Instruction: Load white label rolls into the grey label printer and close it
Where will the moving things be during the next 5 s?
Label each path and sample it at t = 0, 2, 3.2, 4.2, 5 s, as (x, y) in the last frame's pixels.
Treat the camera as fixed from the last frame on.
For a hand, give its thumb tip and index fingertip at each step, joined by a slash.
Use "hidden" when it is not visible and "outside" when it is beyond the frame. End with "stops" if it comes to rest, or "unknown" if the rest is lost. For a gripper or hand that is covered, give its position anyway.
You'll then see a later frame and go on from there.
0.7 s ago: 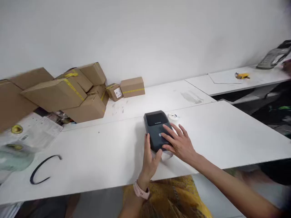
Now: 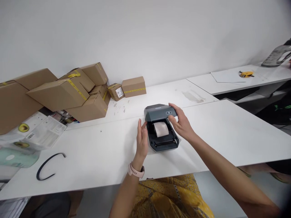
grey label printer: (162, 130) (161, 126) (160, 125) (156, 124) (158, 124)
small white label roll: (161, 129) (161, 129) (159, 123) (190, 123) (185, 128)
left hand: (145, 129)/(140, 120) (147, 112)/(143, 110) (151, 131)/(144, 119) stops
right hand: (169, 116)/(169, 104) (162, 117)/(160, 119) (158, 124)/(160, 124) (191, 122)/(185, 120) (174, 124)/(167, 115)

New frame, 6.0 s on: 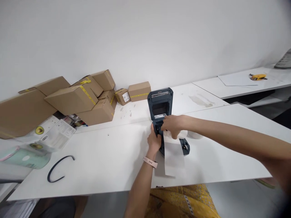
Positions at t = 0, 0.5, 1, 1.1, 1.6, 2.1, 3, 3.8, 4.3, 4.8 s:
grey label printer: (166, 127) (167, 126) (167, 126) (167, 126) (168, 127) (167, 127) (171, 129) (172, 131) stops
large white label roll: (176, 133) (169, 132) (167, 131) (167, 131) (167, 131) (166, 130) (168, 129) hidden hidden hidden
left hand: (158, 135)/(151, 123) (158, 135)/(151, 124) (158, 135)/(151, 124) (158, 135)/(152, 124) (158, 133)/(152, 125) (158, 133)/(152, 125) (185, 157)/(179, 144) (179, 155)/(178, 144) (177, 154)/(181, 152) (181, 161)/(184, 157)
right hand: (172, 138)/(165, 133) (171, 140)/(158, 125) (170, 139)/(158, 126) (169, 138)/(158, 125) (164, 137)/(154, 123) (166, 134)/(160, 128) (181, 110)/(176, 102) (187, 139)/(183, 123) (188, 144)/(183, 126) (188, 145)/(184, 130)

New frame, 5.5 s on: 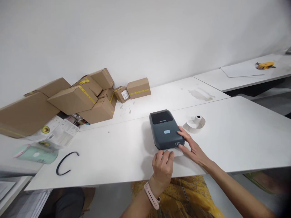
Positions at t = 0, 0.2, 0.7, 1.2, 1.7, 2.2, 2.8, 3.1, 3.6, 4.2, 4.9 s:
left hand: (170, 156)/(174, 153) (170, 157)/(174, 154) (156, 135)/(148, 130) (161, 137)/(149, 130) (161, 137)/(149, 130) (147, 142)/(147, 138) (155, 146)/(151, 137) (155, 145)/(151, 136) (155, 145)/(151, 136) (158, 145)/(152, 134) (166, 150)/(152, 138)
right hand: (180, 145)/(177, 132) (182, 141)/(177, 134) (180, 135)/(181, 125) (180, 135)/(180, 126) (180, 134)/(180, 126) (189, 136)/(183, 132) (171, 144)/(166, 134) (171, 143)/(166, 134) (169, 141)/(165, 134) (171, 140)/(167, 134) (177, 144)/(180, 130)

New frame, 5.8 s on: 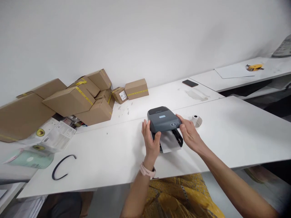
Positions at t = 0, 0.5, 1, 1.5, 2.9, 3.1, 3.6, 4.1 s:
grey label printer: (164, 127) (163, 123) stops
large white label roll: hidden (161, 126) (161, 126) (162, 126) (245, 115) (234, 123) (219, 121) (216, 125)
left hand: (158, 131)/(150, 121) (149, 97)/(148, 98) (144, 85)/(145, 94) (154, 124)/(149, 120) (153, 124)/(148, 115) stops
right hand: (181, 125)/(176, 115) (173, 117)/(171, 114) (172, 122)/(170, 119) (164, 129)/(158, 120) (232, 118)/(232, 104) (224, 130)/(224, 120) (222, 127)/(219, 115) (192, 120)/(190, 117)

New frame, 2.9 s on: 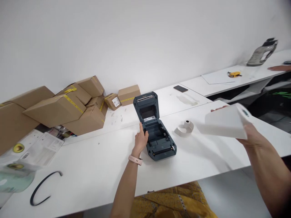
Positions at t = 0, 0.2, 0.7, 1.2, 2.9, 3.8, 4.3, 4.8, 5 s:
small white label roll: (187, 125) (187, 125) (187, 125) (186, 125) hidden (155, 137) stops
large white label roll: (230, 122) (222, 129) (208, 127) (206, 131) stops
right hand: (219, 124)/(218, 109) (214, 135)/(214, 125) (212, 131)/(209, 119) (184, 125)/(182, 122) unknown

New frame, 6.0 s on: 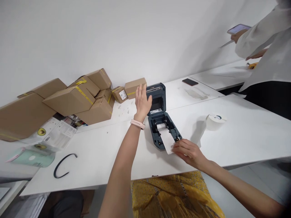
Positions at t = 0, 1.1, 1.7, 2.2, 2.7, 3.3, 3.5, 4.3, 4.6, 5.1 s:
grey label printer: (161, 121) (165, 127) (164, 128) (164, 128) (164, 128) (164, 129) (163, 129) (162, 128) stops
left hand: (150, 95)/(147, 85) (169, 144)/(169, 138) (161, 142)/(164, 137) (158, 139)/(147, 134) (159, 139)/(149, 133) (157, 148)/(150, 138) (160, 146)/(153, 136) (159, 142)/(153, 131) (160, 142)/(154, 130) (161, 140)/(147, 128)
right hand: (175, 152)/(171, 152) (178, 156)/(172, 155) (179, 131)/(178, 123) (176, 131)/(175, 128) (176, 132)/(173, 128) (177, 142)/(175, 131) (171, 140)/(167, 131) (167, 138)/(165, 132) (170, 138)/(167, 129) (171, 115)/(166, 108)

